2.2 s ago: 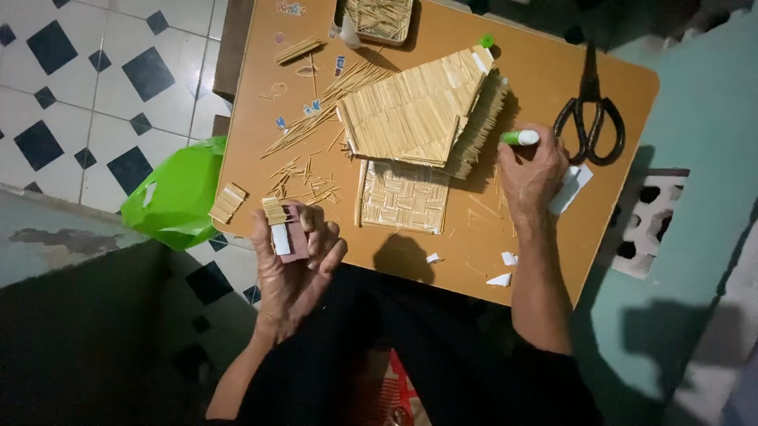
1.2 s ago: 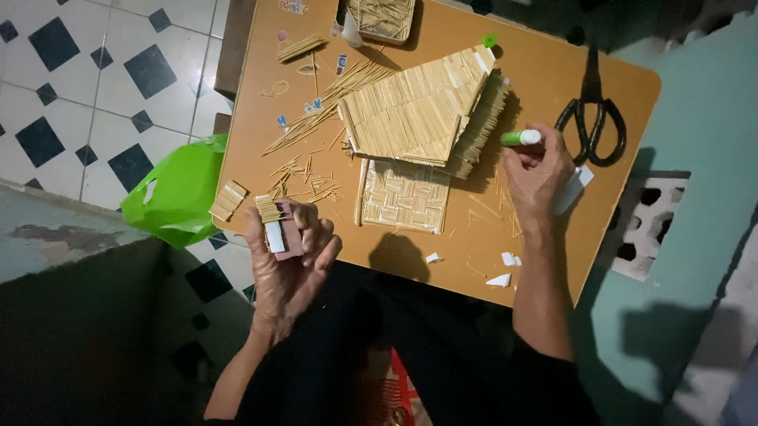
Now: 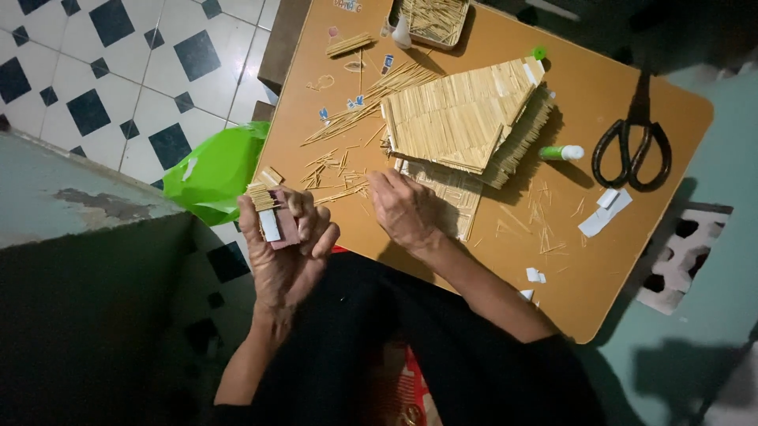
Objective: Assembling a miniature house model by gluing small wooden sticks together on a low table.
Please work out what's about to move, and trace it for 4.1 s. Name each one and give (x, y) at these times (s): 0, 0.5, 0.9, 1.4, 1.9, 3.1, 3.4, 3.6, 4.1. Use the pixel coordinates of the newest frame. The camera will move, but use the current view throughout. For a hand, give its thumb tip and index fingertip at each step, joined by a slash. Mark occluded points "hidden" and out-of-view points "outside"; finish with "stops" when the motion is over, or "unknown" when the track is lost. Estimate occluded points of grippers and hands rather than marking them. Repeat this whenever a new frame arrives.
pink card with white strip and glued sticks: (275, 218) (271, 218) (274, 217) (322, 223) (354, 228) (388, 241) (399, 241) (401, 243) (404, 245)
short thin wooden stick: hidden hidden hidden (389, 204) (392, 230) (411, 251) (421, 252) (425, 255) (411, 244)
left hand: (230, 198)/(290, 213) (226, 198)/(286, 212) (231, 196)/(289, 211) (288, 196)/(338, 221) (322, 198)/(371, 229) (363, 200)/(405, 239) (374, 197)/(416, 239) (377, 201)/(417, 241) (385, 211)/(425, 240)
right hand: (377, 184)/(372, 178) (371, 180)/(371, 179) (366, 176)/(369, 176) (392, 197)/(394, 202) (403, 221)/(402, 227) (410, 250)/(413, 244) (420, 247)/(427, 248) (421, 253)/(428, 251) (408, 240)/(412, 244)

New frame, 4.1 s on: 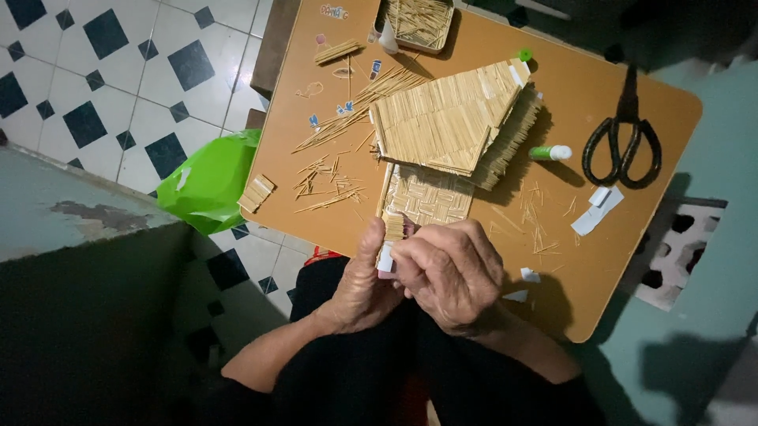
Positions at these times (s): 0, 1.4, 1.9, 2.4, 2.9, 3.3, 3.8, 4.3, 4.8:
pink card with white strip and glued sticks: (391, 246) (396, 246) (396, 247) (395, 246) (317, 225) (243, 231) (233, 230) (239, 229) (253, 228)
left hand: (371, 213)/(412, 241) (376, 208)/(419, 236) (377, 213)/(422, 247) (380, 213)/(422, 241) (282, 202)/(329, 211) (195, 211)/(263, 226) (183, 210)/(251, 223) (190, 210)/(260, 223) (209, 211)/(275, 225)
right hand: (392, 241)/(396, 244) (407, 263)/(395, 246) (403, 252)/(389, 242) (408, 256)/(400, 240) (410, 241)/(421, 232) (371, 212)/(362, 202) (379, 196)/(367, 180) (370, 190)/(373, 192) (365, 192)/(376, 200)

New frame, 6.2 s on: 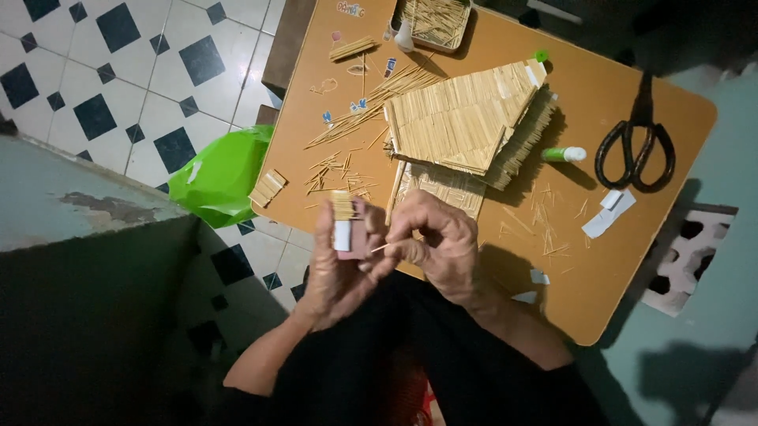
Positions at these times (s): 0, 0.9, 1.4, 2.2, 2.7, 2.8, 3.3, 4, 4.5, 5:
pink card with white strip and glued sticks: (348, 226) (397, 244) (400, 245) stops
short thin wooden stick: (380, 247) (403, 248) (407, 244) (409, 241) (414, 243) (414, 243) hidden hidden hidden hidden
left hand: (312, 194)/(363, 222) (372, 209)/(412, 235) (374, 207)/(418, 245) (383, 217)/(428, 235) (387, 211)/(430, 245) (387, 210)/(431, 244) (386, 214)/(437, 254) (387, 221)/(436, 242) (389, 216)/(434, 234) (390, 213)/(434, 238)
right hand: (386, 244)/(394, 241) (405, 244)/(414, 244) (413, 243)/(422, 243) (413, 240)/(428, 236) (423, 247)/(427, 239) (429, 265)/(419, 250) (419, 279)/(404, 246) (417, 271)/(406, 244) (415, 271)/(404, 245) (425, 271)/(415, 242)

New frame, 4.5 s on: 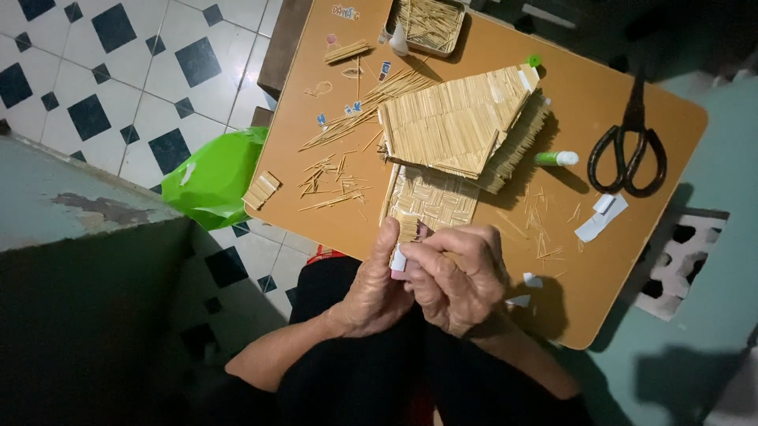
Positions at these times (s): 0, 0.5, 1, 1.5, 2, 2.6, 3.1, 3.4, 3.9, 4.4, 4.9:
pink card with white strip and glued sticks: (404, 248) (403, 248) (402, 248) (400, 247) (401, 251) (335, 230) (245, 210) stops
left hand: (387, 218)/(431, 236) (387, 214)/(430, 240) (389, 215)/(431, 231) (383, 216)/(423, 243) (387, 220)/(417, 262) (304, 199)/(347, 216) (198, 185)/(263, 204) stops
right hand: (411, 272)/(401, 246) (421, 271)/(412, 243) (403, 265)/(398, 242) (410, 278)/(400, 244) (410, 236)/(419, 222) (411, 224)/(405, 207) (372, 186)/(372, 185) (361, 189)/(364, 191) (342, 190)/(346, 190) (343, 199)/(344, 194) (364, 198)/(355, 202)

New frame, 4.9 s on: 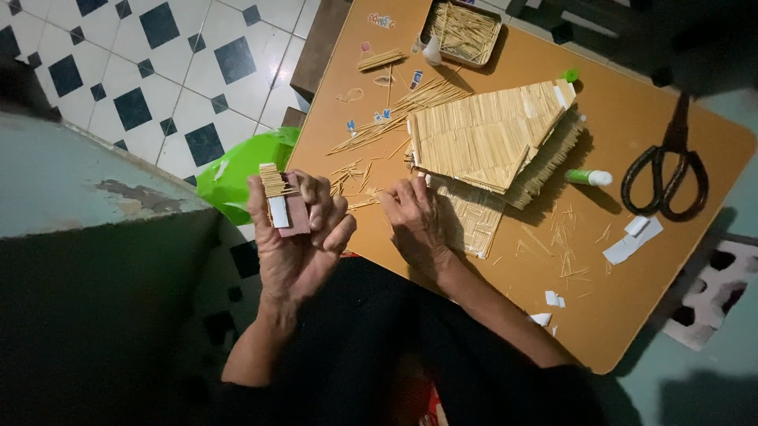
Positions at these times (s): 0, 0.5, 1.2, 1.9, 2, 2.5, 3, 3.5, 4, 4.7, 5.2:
pink card with white strip and glued sticks: (285, 202) (290, 200) (292, 201) (294, 200) (293, 199) (293, 201) (296, 203) (297, 202) (298, 203) (301, 200) (295, 203)
left hand: (246, 179)/(304, 198) (250, 176)/(310, 195) (254, 180)/(312, 194) (258, 180)/(314, 193) (257, 179)/(313, 196) (256, 180)/(310, 196) (260, 181)/(312, 198) (260, 180)/(313, 195) (263, 182)/(317, 198) (264, 176)/(321, 193) (256, 175)/(312, 197)
right hand: (395, 201)/(386, 204) (398, 186)/(395, 188) (382, 181)/(389, 177) (388, 184)/(387, 183) (391, 187)/(386, 181) (395, 186)/(387, 182) (393, 183)/(392, 183) (384, 178)/(385, 182) (376, 184)/(379, 193) (364, 201)/(366, 199) (555, 212)/(551, 211)

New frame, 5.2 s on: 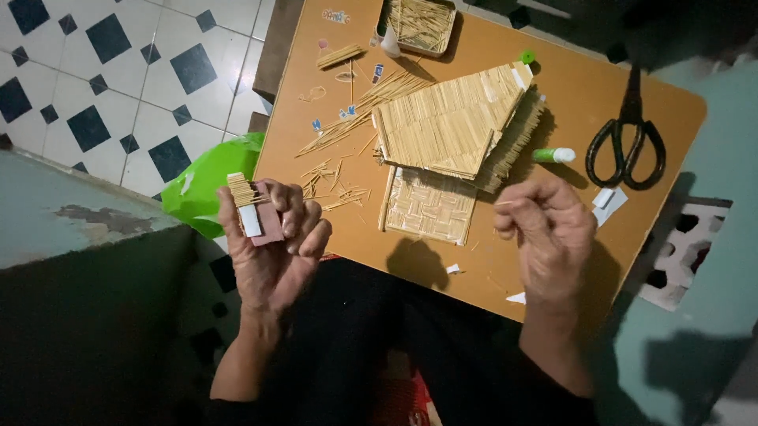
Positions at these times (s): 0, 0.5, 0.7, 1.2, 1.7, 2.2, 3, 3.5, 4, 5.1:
pink card with white strip and glued sticks: (256, 212) (343, 207) (384, 215) (410, 232) (429, 245) (431, 245) (431, 246) (432, 247) (434, 249) (434, 253)
short thin wooden stick: (507, 205) (463, 249) (418, 268) (459, 255) (444, 251) (445, 246) (445, 243) (446, 245) hidden hidden
left hand: (211, 187)/(273, 204) (308, 172)/(359, 194) (352, 177)/(406, 214) (383, 191)/(428, 233) (408, 203)/(452, 245) (411, 202)/(458, 251) (410, 201)/(455, 258) (413, 202)/(463, 245) (412, 209)/(457, 245) (409, 209)/(464, 282)
right hand: (516, 198)/(512, 197) (469, 249)/(476, 243) (423, 269)/(431, 262) (464, 256)/(472, 258) (444, 257)/(450, 251) (438, 245)/(454, 248) (444, 234)/(458, 242) (446, 239)/(459, 246) (451, 269)/(449, 257) (444, 257)/(454, 211)

